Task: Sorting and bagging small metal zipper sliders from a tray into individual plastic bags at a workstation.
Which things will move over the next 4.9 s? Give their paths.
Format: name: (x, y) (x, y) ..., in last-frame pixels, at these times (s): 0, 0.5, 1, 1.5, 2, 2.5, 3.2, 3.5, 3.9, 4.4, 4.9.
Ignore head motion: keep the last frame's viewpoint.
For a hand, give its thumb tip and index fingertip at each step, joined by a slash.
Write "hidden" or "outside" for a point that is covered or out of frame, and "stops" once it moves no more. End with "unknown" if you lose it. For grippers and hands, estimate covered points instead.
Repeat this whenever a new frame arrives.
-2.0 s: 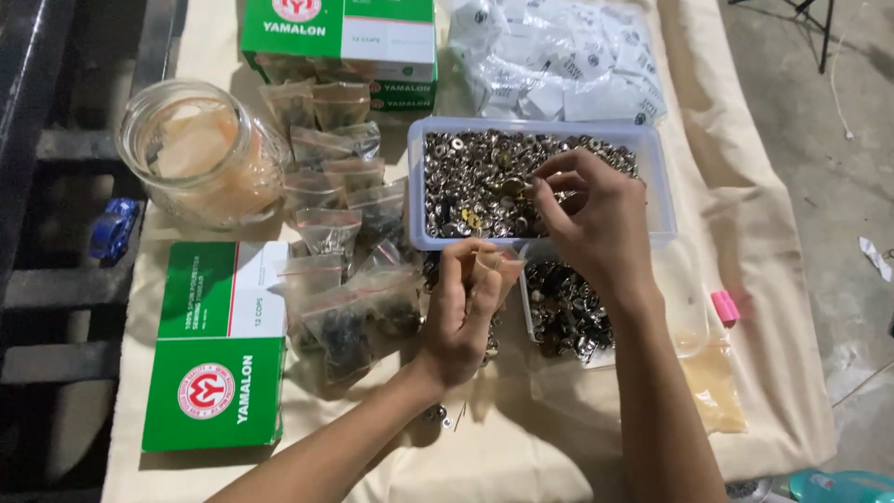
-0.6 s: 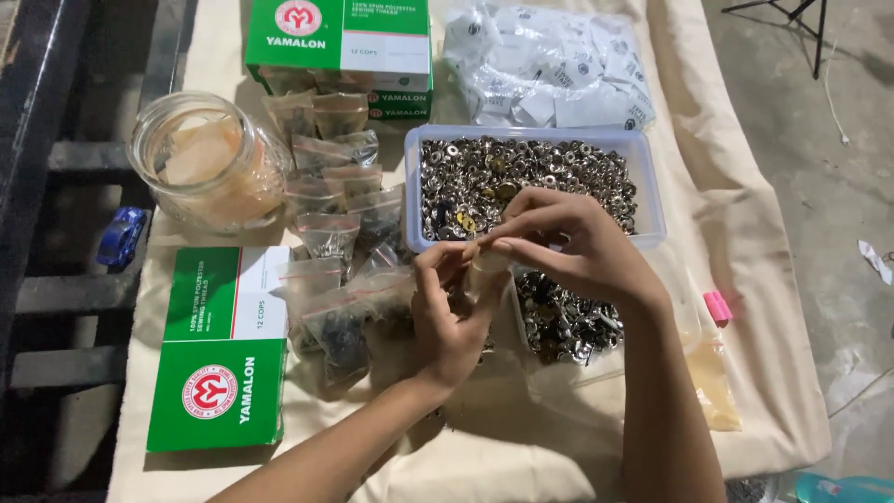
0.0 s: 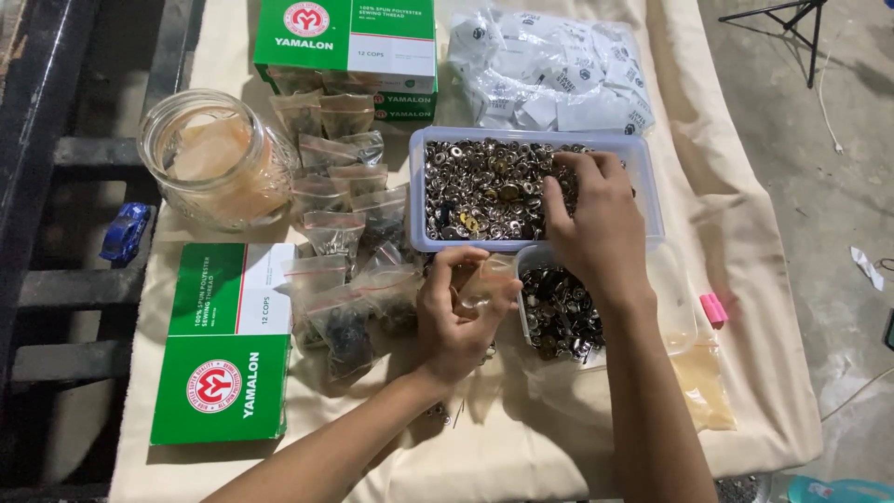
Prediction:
small clear zip bag: (486, 284) (492, 293) (487, 290) (489, 288) (474, 280) (486, 283) (486, 279) (502, 296) (486, 283) (482, 279) (479, 271)
small silver metal piece: hidden hidden hidden hidden (507, 223) (491, 270) hidden hidden hidden hidden hidden
left hand: (511, 283)/(485, 256) (511, 286)/(479, 266) (513, 294)/(508, 285) (520, 290)/(504, 270) (503, 278)/(488, 254) (515, 286)/(494, 263) (518, 291)/(496, 258) (527, 297)/(505, 278) (508, 281)/(506, 278) (494, 281)/(489, 260) (491, 272)/(482, 258)
right hand: (547, 179)/(554, 161) (546, 192)/(531, 165) (523, 195)/(521, 188) (515, 255)/(511, 249) (510, 221)/(513, 208) (501, 260)/(495, 252) (516, 206)/(520, 176) (486, 225)/(480, 219) (500, 203)/(494, 209) (482, 216)/(456, 193) (529, 178)/(486, 187)

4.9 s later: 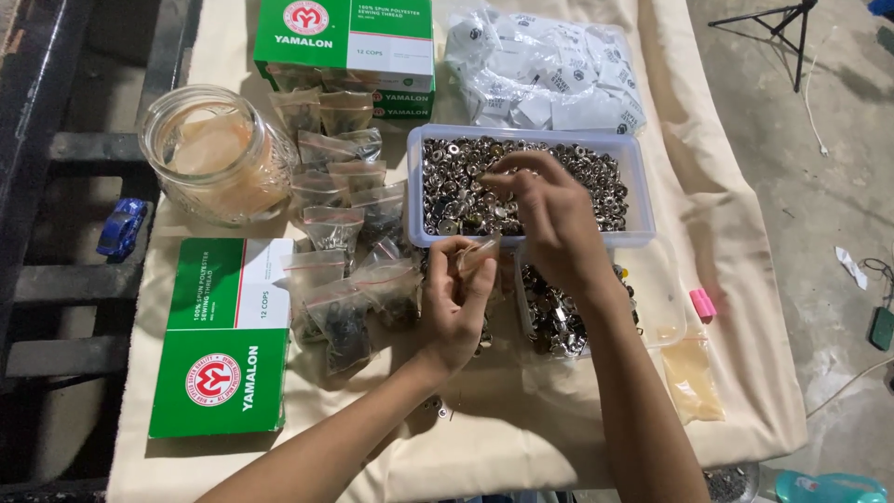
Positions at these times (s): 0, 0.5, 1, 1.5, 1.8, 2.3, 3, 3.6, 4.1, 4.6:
left hand: (487, 266)/(478, 253) (463, 265)/(486, 241) (475, 267)/(485, 245) (453, 268)/(476, 243) (465, 266)/(477, 241) (468, 268)/(480, 244) (469, 268)/(486, 244) (469, 268)/(481, 243) (473, 269)/(482, 242) (492, 270)/(482, 242)
right hand: (525, 174)/(483, 184) (571, 172)/(500, 216) (565, 167)/(523, 205) (524, 198)/(525, 193) (532, 212)/(529, 204) (518, 213)/(515, 198) (518, 199)/(517, 194) (514, 209)/(506, 197) (511, 198)/(506, 192) (500, 249)/(491, 247)

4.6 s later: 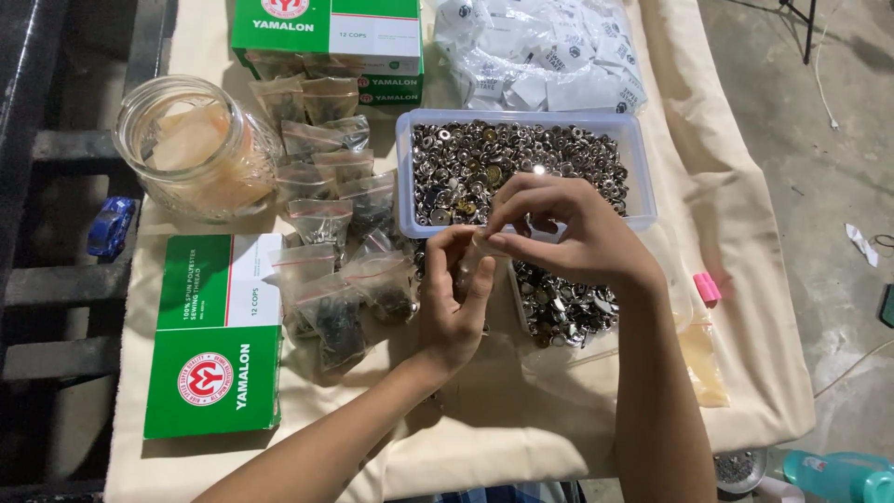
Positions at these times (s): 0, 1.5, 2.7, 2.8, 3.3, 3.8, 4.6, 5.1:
left hand: (484, 261)/(474, 231) (474, 251)/(475, 231) (490, 258)/(485, 235) (490, 259)/(484, 237) (507, 268)/(488, 251) (504, 266)/(489, 253) stops
right hand: (491, 238)/(481, 237) (480, 181)/(486, 177) (492, 191)/(497, 171) (505, 185)/(492, 162) (479, 204)/(470, 191) (487, 204)/(492, 194) (511, 170)/(511, 169) (502, 170)/(486, 170)

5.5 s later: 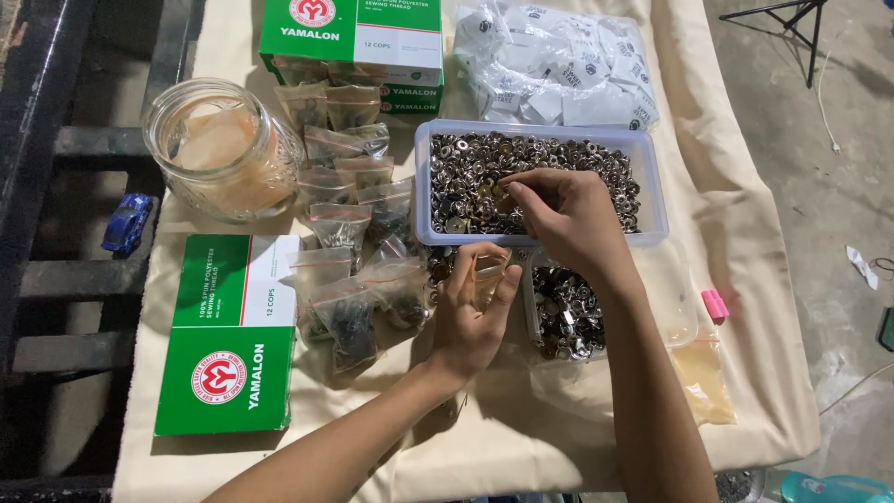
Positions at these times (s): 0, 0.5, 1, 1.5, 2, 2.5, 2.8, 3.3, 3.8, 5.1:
small clear zip bag: (489, 278) (489, 278) (499, 294) (497, 290) (491, 285) (489, 275) stops
small silver metal piece: hidden hidden hidden (509, 191) (503, 197) (485, 213) (483, 213) (486, 213) (506, 227) hidden
left hand: (517, 272)/(506, 262) (517, 273)/(505, 262) (538, 303)/(507, 268) (535, 295)/(505, 260) (529, 279)/(499, 253) (517, 275)/(478, 212) (514, 275)/(475, 212) (513, 277)/(477, 213) (526, 282)/(496, 236) (522, 269)/(478, 218)
right hand: (510, 187)/(496, 181) (511, 192)/(491, 180) (500, 218)/(497, 207) (511, 198)/(505, 187) (507, 201)/(502, 191) (500, 220)/(491, 205) (498, 217)/(489, 209) (499, 213)/(490, 207) (514, 226)/(503, 221) (515, 247)/(478, 226)

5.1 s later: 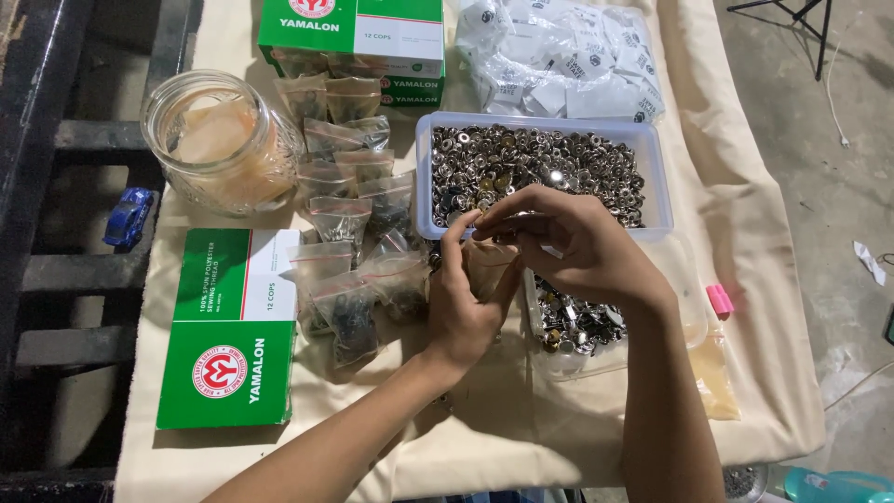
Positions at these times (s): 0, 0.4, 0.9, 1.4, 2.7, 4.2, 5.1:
small clear zip bag: (489, 270) (490, 269) (504, 286) (484, 260) (489, 264) (489, 258) (497, 259)
left hand: (524, 264)/(479, 212) (530, 265)/(481, 213) (537, 293)/(516, 258) (467, 261)/(484, 220) (502, 261)/(495, 234) (479, 262)/(490, 231) (484, 267)/(495, 238)
right hand: (517, 241)/(479, 219) (524, 235)/(500, 210) (505, 202)/(493, 188) (504, 192)/(500, 182) (485, 169)/(484, 162) (568, 159)/(566, 153) (548, 174)/(550, 154)

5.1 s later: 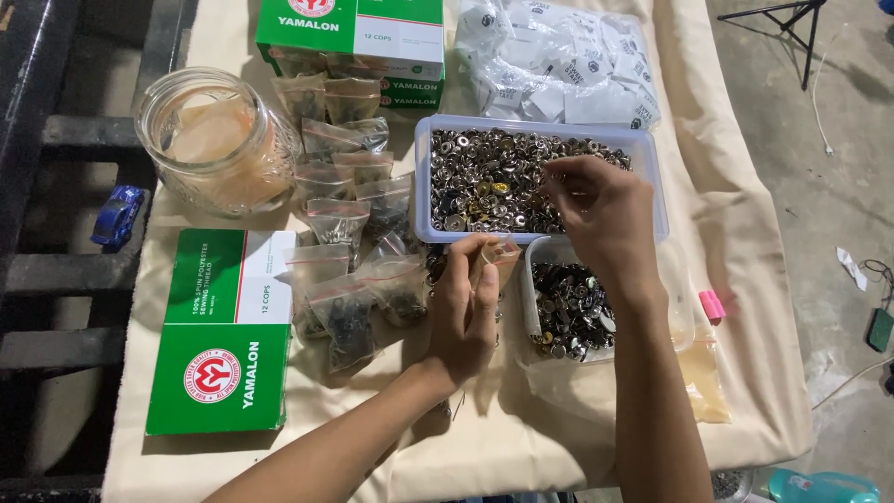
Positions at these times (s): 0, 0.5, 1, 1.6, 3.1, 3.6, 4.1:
small clear zip bag: (497, 264) (499, 266) (499, 267) (497, 268) (491, 275) (484, 267) (472, 266)
left hand: (485, 272)/(495, 244) (487, 271)/(498, 244) (487, 271)/(499, 245) (503, 271)/(492, 239) (514, 270)/(494, 245) (500, 264)/(496, 252) (503, 264)/(500, 256)
right hand: (548, 180)/(550, 161) (549, 177)/(538, 159) (550, 182)/(535, 165) (498, 169)/(488, 163) (561, 199)/(555, 184) (554, 196)/(555, 180) (604, 174)/(603, 158)

